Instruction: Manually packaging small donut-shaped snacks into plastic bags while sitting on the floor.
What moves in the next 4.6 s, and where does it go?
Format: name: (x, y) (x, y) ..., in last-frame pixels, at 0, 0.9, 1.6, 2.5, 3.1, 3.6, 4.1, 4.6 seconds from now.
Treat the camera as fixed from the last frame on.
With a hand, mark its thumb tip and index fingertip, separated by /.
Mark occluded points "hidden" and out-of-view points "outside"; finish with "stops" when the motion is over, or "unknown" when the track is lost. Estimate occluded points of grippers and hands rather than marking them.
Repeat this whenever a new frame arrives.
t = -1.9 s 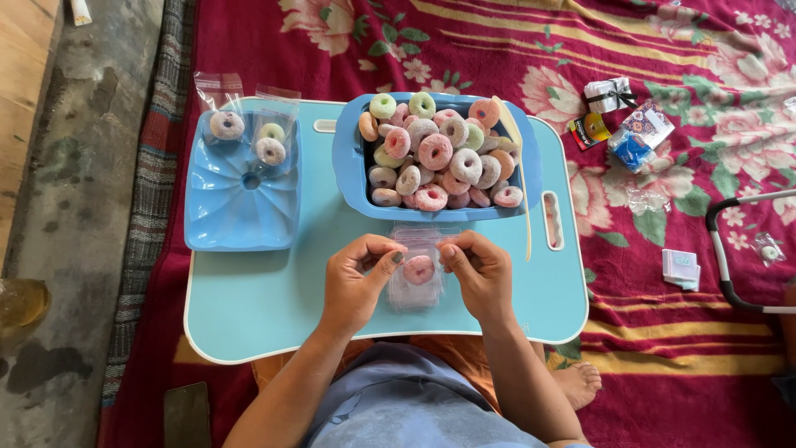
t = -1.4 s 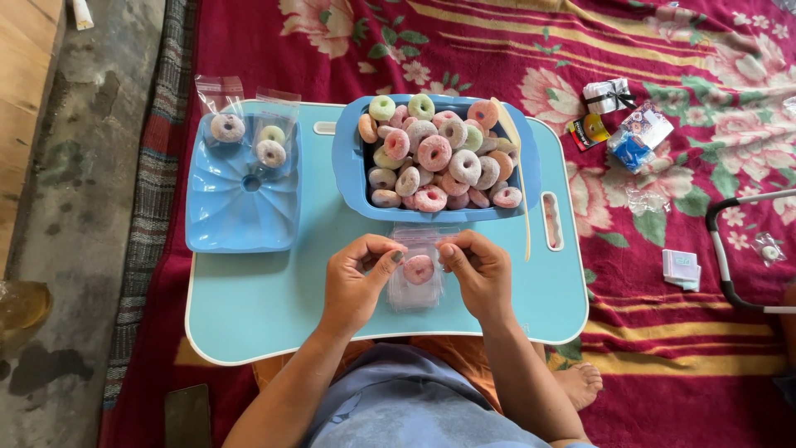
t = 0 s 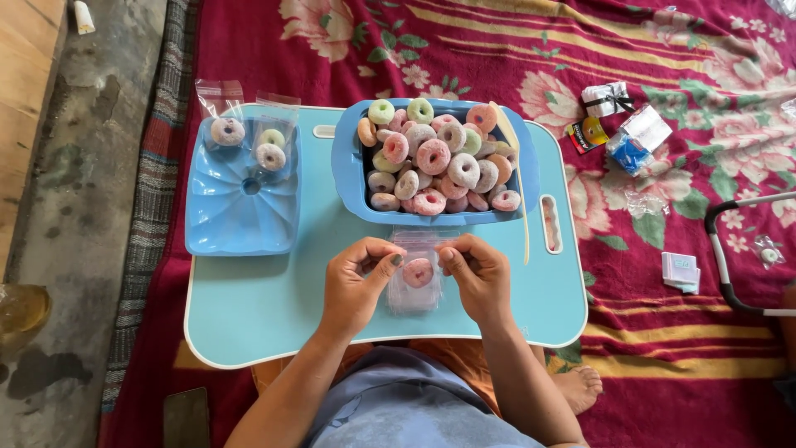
pink donut snack in a clear bag: (418, 271) (419, 272) (419, 271) (364, 252) (341, 266) (212, 169) (233, 150) (232, 153)
left hand: (401, 257)/(402, 257) (403, 257)/(402, 258) (403, 256)/(404, 256) (329, 260)/(331, 253) (315, 256)/(322, 258) (188, 154)/(188, 154) (215, 135)/(211, 130) (236, 146)/(215, 124)
right hand: (443, 247)/(436, 252) (444, 248)/(436, 251) (444, 247)/(436, 252) (642, 262)/(579, 204) (618, 260)/(564, 221) (501, 234)/(475, 228) (449, 257)/(431, 250) (435, 261)/(422, 250)

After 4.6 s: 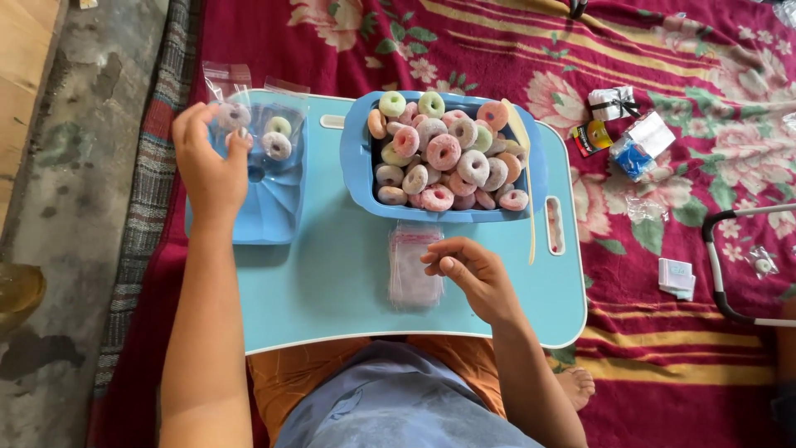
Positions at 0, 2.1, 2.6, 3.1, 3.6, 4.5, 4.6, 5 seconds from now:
small clear plastic bag: hidden (420, 265) (420, 265) (419, 276) (422, 285) (410, 284) (420, 276) (429, 291)
left hand: (241, 133)/(220, 109) (409, 284)/(411, 264) (415, 306)/(424, 284) (411, 294)/(415, 283) (415, 295)/(421, 284) (407, 275)/(413, 259) (404, 272)/(412, 267) (430, 299)/(428, 290)
right hand: (440, 259)/(427, 247) (510, 439)/(548, 440) (434, 341)/(420, 314) (425, 309)/(420, 282) (436, 293)/(429, 284) (426, 313)/(426, 313) (445, 300)/(427, 306) (433, 298)/(432, 266)

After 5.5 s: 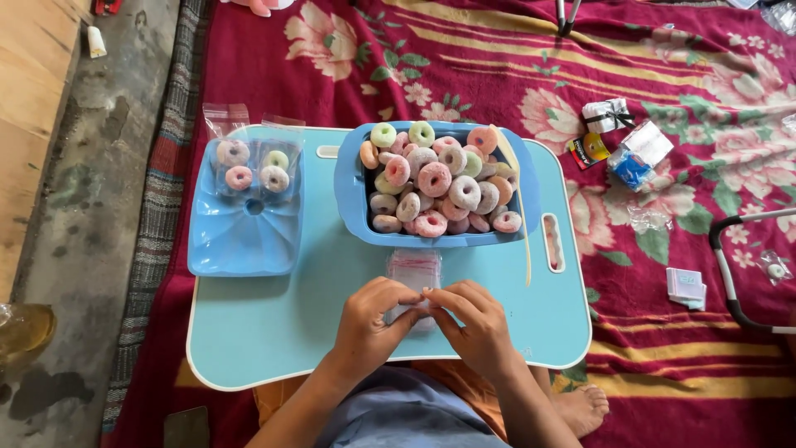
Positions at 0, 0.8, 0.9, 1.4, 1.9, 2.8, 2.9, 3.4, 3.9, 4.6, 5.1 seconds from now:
white powdered donut snack: (465, 192) (465, 192) (465, 192) (465, 192) (465, 192) (465, 183) (465, 184) (410, 263) (406, 273) (406, 259) (406, 202)
small clear plastic bag: (422, 306) (417, 304) (418, 304) (415, 299) (404, 272) (406, 258) (405, 257) (412, 269) (410, 271) (413, 255) (411, 202)
left hand: (423, 314)/(419, 304) (413, 303)/(409, 296) (415, 305)/(411, 297) (412, 288)/(415, 295) (391, 273)/(399, 275) (393, 264)/(397, 260) (395, 262)/(397, 260) (407, 274)/(403, 266) (421, 286)/(420, 272) (422, 270)/(419, 250) (420, 216)/(410, 180)
right hand: (429, 311)/(426, 293) (430, 310)/(426, 300) (432, 308)/(431, 303) (426, 287)/(419, 295) (444, 250)/(440, 245) (465, 193)/(470, 184) (467, 195)/(471, 184) (427, 268)/(422, 260) (420, 265)/(416, 258) (414, 262)/(411, 238) (424, 198)/(422, 181)

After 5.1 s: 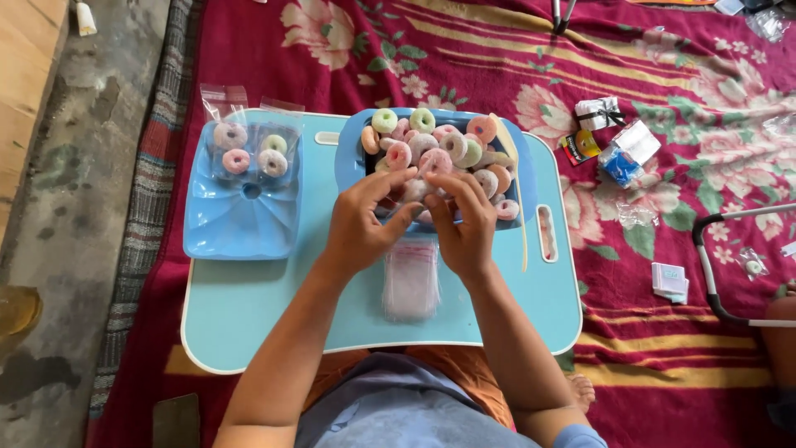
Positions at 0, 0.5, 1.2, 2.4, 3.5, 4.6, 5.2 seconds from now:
left hand: (425, 206)/(416, 170) (425, 206)/(419, 185) (421, 200)/(414, 176) (419, 197)/(415, 176) stops
right hand: (429, 189)/(427, 172) (425, 188)/(424, 176) (429, 185)/(425, 175) (427, 185)/(423, 174) (428, 184)/(423, 176) (420, 189)/(422, 180) (421, 187)/(423, 189)

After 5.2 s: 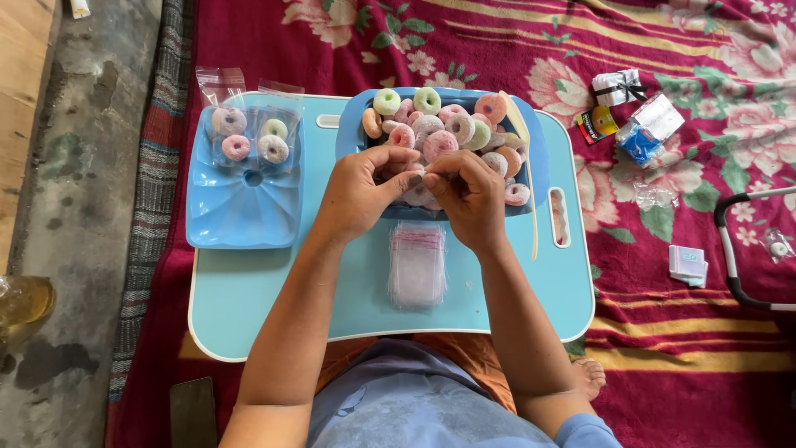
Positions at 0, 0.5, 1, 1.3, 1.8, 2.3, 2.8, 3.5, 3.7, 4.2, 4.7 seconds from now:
left hand: (419, 176)/(419, 161) (426, 188)/(420, 158) (427, 188)/(419, 159) (427, 186)/(419, 160) (426, 185)/(421, 162) (424, 187)/(421, 162) (429, 196)/(423, 165) (428, 197)/(422, 164) (428, 196)/(422, 165) (430, 196)/(425, 163) (438, 207)/(426, 167)
right hand: (423, 172)/(425, 174) (428, 170)/(432, 169) (433, 168)/(436, 168) (429, 168)/(434, 169) (425, 170)/(432, 170) (426, 171)/(432, 172) (426, 170)/(433, 170) (425, 172)/(432, 173) (425, 172)/(432, 172) (425, 172)/(429, 161) (436, 181)/(500, 123)

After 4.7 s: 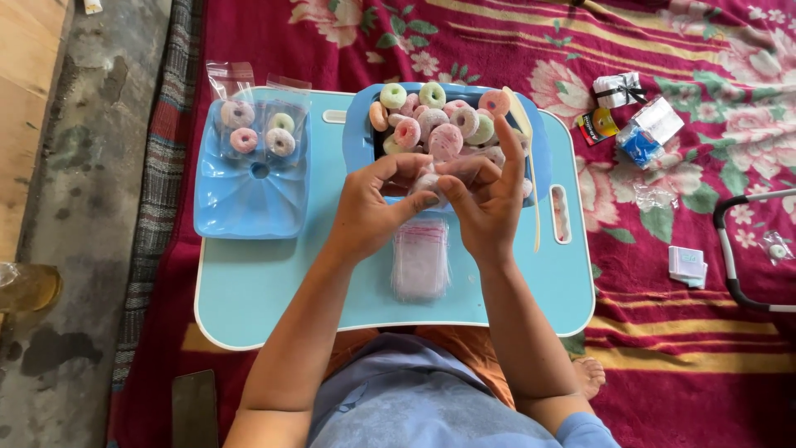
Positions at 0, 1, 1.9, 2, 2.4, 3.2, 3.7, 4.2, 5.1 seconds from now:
white powdered donut snack: (428, 185) (263, 164) (273, 174) stops
small clear plastic bag: (428, 183) (264, 156) (274, 169) stops
left hand: (443, 201)/(431, 163) (260, 169)/(244, 154) (403, 255)/(403, 247) (425, 273)/(426, 255) (422, 268)/(423, 263) (416, 263)/(417, 268) (410, 272)/(405, 277) (392, 274)/(393, 268) (392, 271)/(393, 250)
right hand: (441, 176)/(505, 119) (437, 177)/(457, 138) (443, 173)/(459, 140) (442, 174)/(460, 140) (439, 176)/(452, 144) (442, 182)/(435, 170) (438, 183)/(431, 171) (438, 256)/(437, 233) (440, 266)/(468, 219)

